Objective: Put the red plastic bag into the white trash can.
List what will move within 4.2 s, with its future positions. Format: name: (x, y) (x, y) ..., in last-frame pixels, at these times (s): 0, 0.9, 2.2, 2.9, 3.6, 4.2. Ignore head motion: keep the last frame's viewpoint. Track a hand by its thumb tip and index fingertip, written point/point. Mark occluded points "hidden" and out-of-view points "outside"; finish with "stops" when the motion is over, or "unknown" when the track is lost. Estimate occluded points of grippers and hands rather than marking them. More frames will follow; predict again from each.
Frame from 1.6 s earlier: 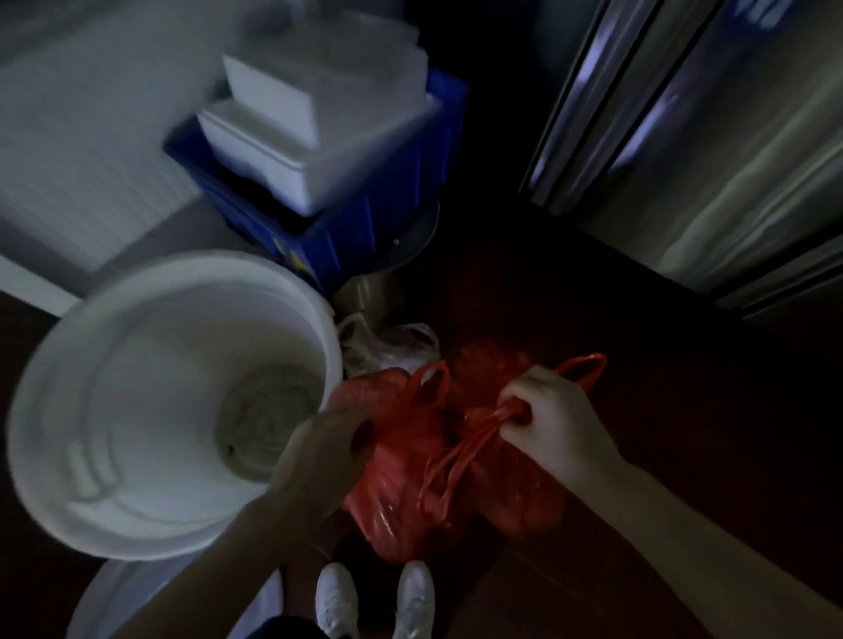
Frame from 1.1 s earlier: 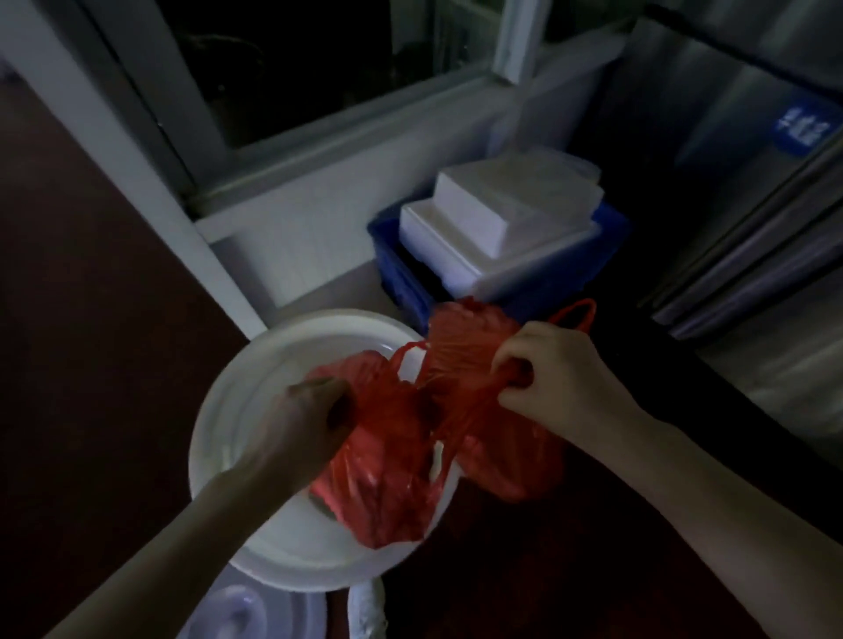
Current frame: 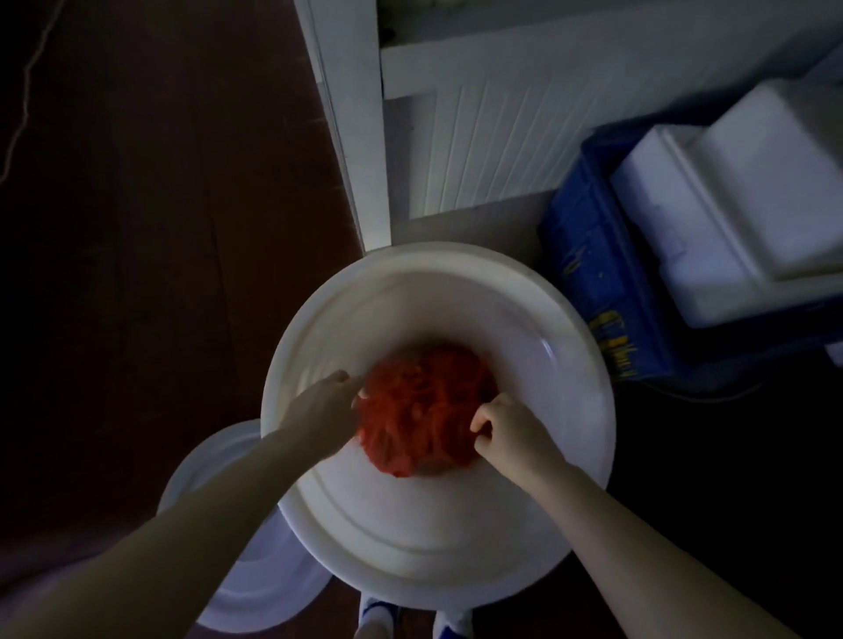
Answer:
white round trash can lid: (250, 534) (250, 534) (255, 523) outside (375, 464) (446, 421)
left hand: (364, 398)/(370, 382) outside (246, 580)/(228, 564) outside (247, 597)/(245, 532) (337, 488)/(339, 429)
right hand: (478, 434)/(472, 424) (204, 609)/(193, 591) (244, 523)/(244, 521) outside (343, 451)/(341, 437) (447, 409)/(439, 401)

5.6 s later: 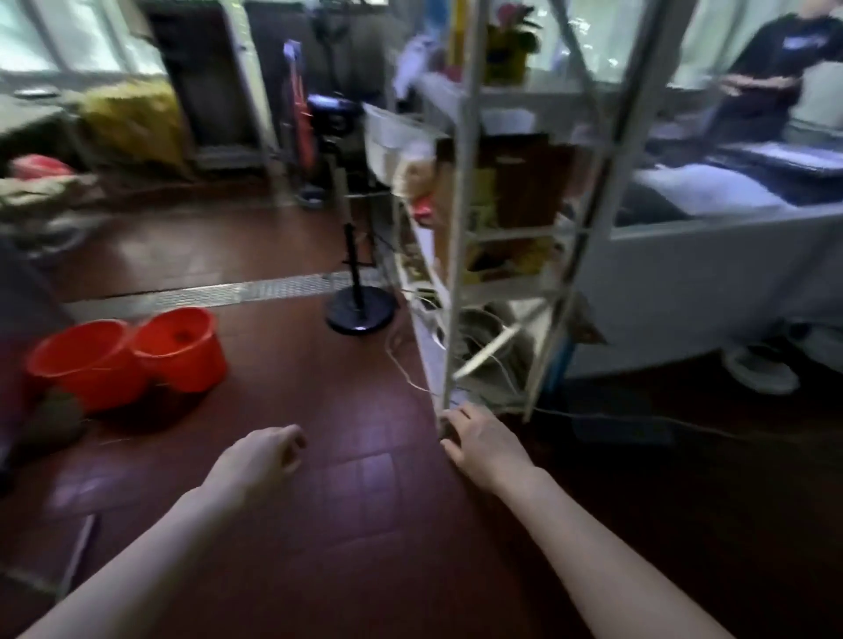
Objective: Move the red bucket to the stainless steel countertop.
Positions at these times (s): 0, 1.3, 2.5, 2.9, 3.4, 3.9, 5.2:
red plastic bucket: (180, 349) (180, 349) (183, 346) (190, 346) (157, 264) (66, 168) outside
left hand: (300, 452)/(304, 446) (75, 238)/(76, 239) (143, 346)/(136, 348) (145, 351)/(143, 345) (104, 263)/(104, 254) (30, 172)/(21, 157) outside
right hand: (441, 436)/(440, 411) (132, 220)/(130, 216) (198, 311)/(198, 310) (208, 312)/(204, 312) (181, 237)/(176, 234) (100, 142)/(90, 136) outside

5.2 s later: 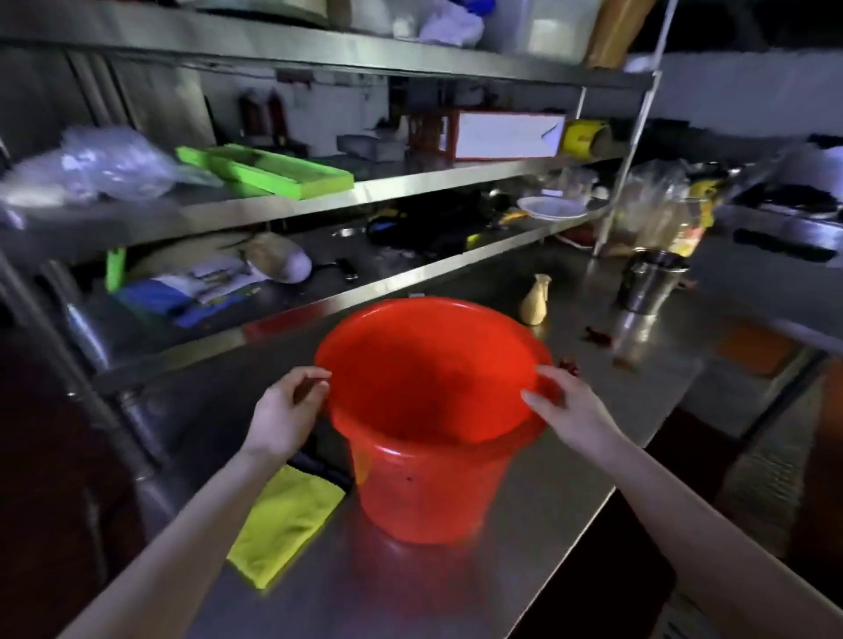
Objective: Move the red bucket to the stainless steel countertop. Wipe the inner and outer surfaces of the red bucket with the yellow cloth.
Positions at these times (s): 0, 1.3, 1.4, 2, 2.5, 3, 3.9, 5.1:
red plastic bucket: (432, 415) (411, 348) (411, 348) (411, 348) (411, 348) (411, 348) (410, 354) (393, 369)
yellow cloth with dark edging: (283, 518) (283, 518) (271, 516) (271, 514) (443, 454) (549, 304) (482, 331) (467, 332)
left hand: (326, 386)/(333, 379) (255, 544)/(220, 539) (253, 546)/(217, 545) (256, 494)/(248, 467) (423, 389)/(426, 378) (439, 372)/(431, 354) (430, 379)/(410, 373) (394, 395)/(381, 383)
right hand: (522, 401)/(530, 377) (308, 506)/(295, 492) (308, 515)/(291, 501) (278, 544)/(256, 492) (451, 425)/(424, 413) (557, 264)/(554, 276) (481, 313)/(484, 335) (463, 322)/(462, 338)

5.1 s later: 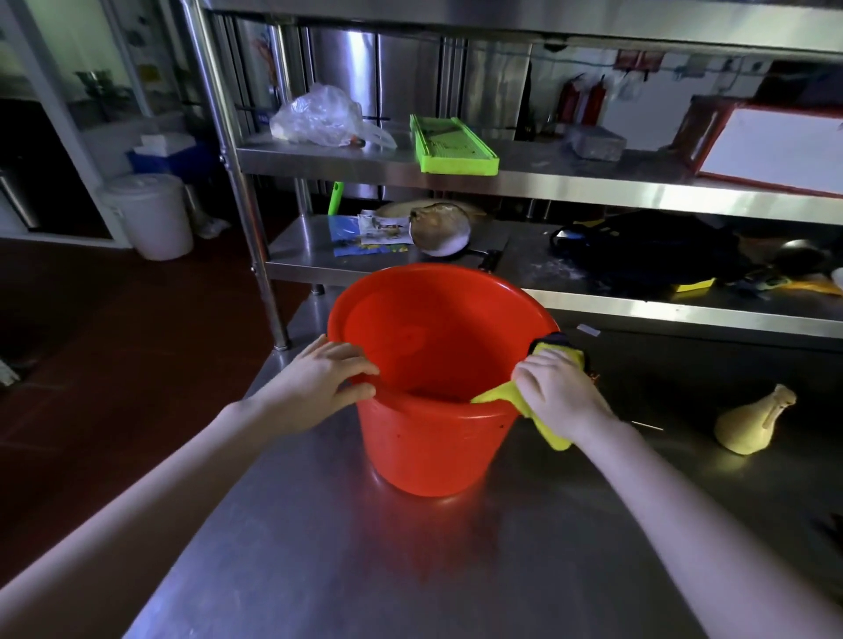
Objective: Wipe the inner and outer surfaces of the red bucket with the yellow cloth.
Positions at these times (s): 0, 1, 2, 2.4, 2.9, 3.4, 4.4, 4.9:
red plastic bucket: (441, 375) (426, 370) (424, 360) (420, 363) (418, 367) (412, 365) (395, 376) (388, 375)
yellow cloth with dark edging: (540, 386) (519, 388) (497, 382) (509, 372) (519, 361) (490, 387) (491, 360) (486, 369)
left hand: (375, 389)/(379, 373) (406, 415)/(402, 399) (392, 401)/(390, 386) (413, 405)/(409, 390) (376, 400)/(379, 383) (400, 421)/(392, 404) (364, 420)/(347, 404) (385, 426)/(369, 406)
right hand: (517, 367)/(518, 387) (476, 383)/(478, 409) (437, 378)/(447, 407) (460, 369)/(465, 398) (496, 349)/(501, 368) (436, 387)/(448, 413) (477, 358)/(478, 384) (465, 364)/(468, 372)

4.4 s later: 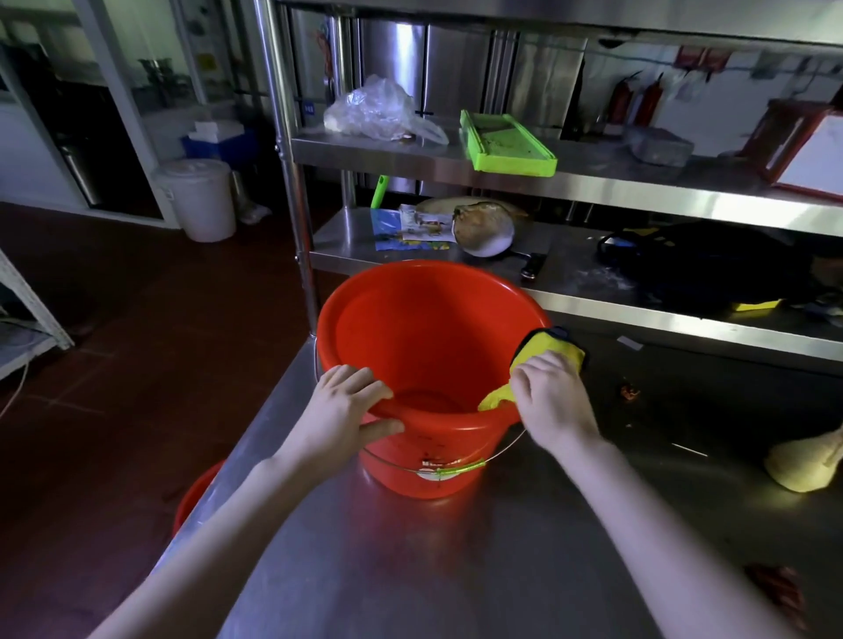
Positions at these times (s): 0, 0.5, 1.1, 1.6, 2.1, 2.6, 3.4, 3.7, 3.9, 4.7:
red plastic bucket: (432, 375) (423, 375) (426, 382) (435, 375) (430, 382) (431, 381) (418, 377) (425, 372) (419, 367) (408, 387)
yellow cloth with dark edging: (537, 369) (531, 378) (519, 405) (513, 419) (532, 373) (524, 385) (524, 374) (514, 398) (477, 415) (457, 490)
left hand: (404, 419)/(386, 401) (425, 428)/(408, 406) (347, 392)/(347, 374) (366, 409)/(361, 394) (371, 407)/(364, 396) (364, 409)/(375, 388) (366, 411)/(367, 397) (381, 413)/(377, 401) (374, 421)/(369, 411) (340, 530)/(342, 507)
right hand: (522, 366)/(519, 392) (508, 371)/(509, 379) (464, 382)/(483, 418) (432, 403)/(441, 435) (514, 373)/(520, 406) (490, 382)/(499, 408) (503, 367)/(510, 389) (456, 392)/(460, 417) (399, 404)/(414, 427) (403, 547)/(390, 495)

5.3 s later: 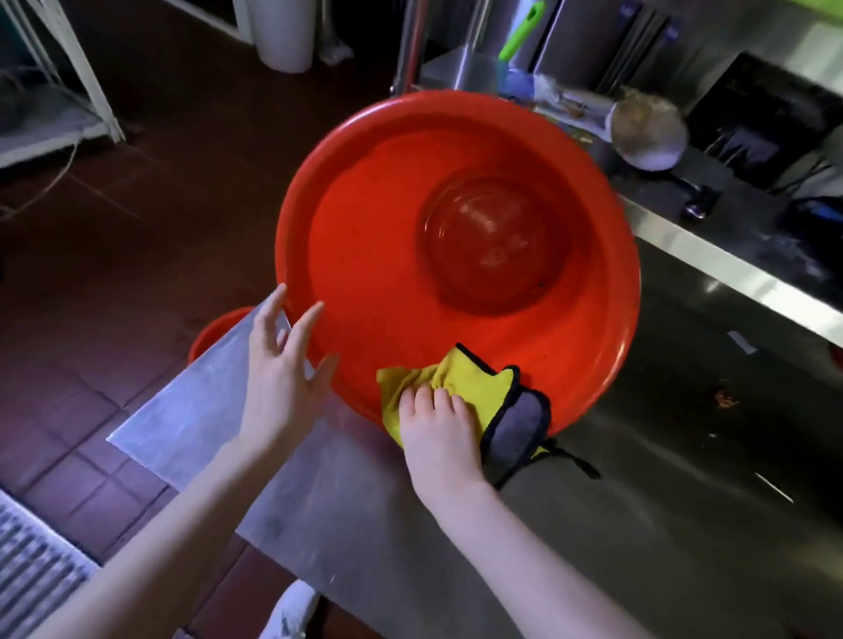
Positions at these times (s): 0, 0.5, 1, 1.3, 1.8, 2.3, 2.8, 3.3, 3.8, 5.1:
red plastic bucket: (458, 264) (478, 274) (500, 271) (500, 274) (507, 268) (511, 283) (531, 300) (529, 297) (529, 296) (550, 303)
yellow cloth with dark edging: (464, 406) (480, 391) (429, 358) (477, 326) (452, 340) (433, 367) (502, 387) (496, 341) (449, 370) (539, 340)
left hand: (329, 356)/(317, 307) (351, 342)/(338, 308) (349, 344)/(348, 315) (358, 356)/(357, 326) (361, 362)/(359, 342) (351, 364)/(360, 350) (379, 342)/(376, 309) (399, 368)/(389, 338) (381, 351)/(390, 342) (378, 324)/(392, 293)
right hand: (419, 440)/(418, 419) (434, 410)/(429, 371) (391, 336)/(411, 314) (455, 298)/(475, 286) (428, 307)/(452, 294) (402, 337)/(424, 318) (459, 363)/(475, 337) (472, 313)/(490, 297) (417, 345)/(437, 321) (498, 322)/(510, 305)

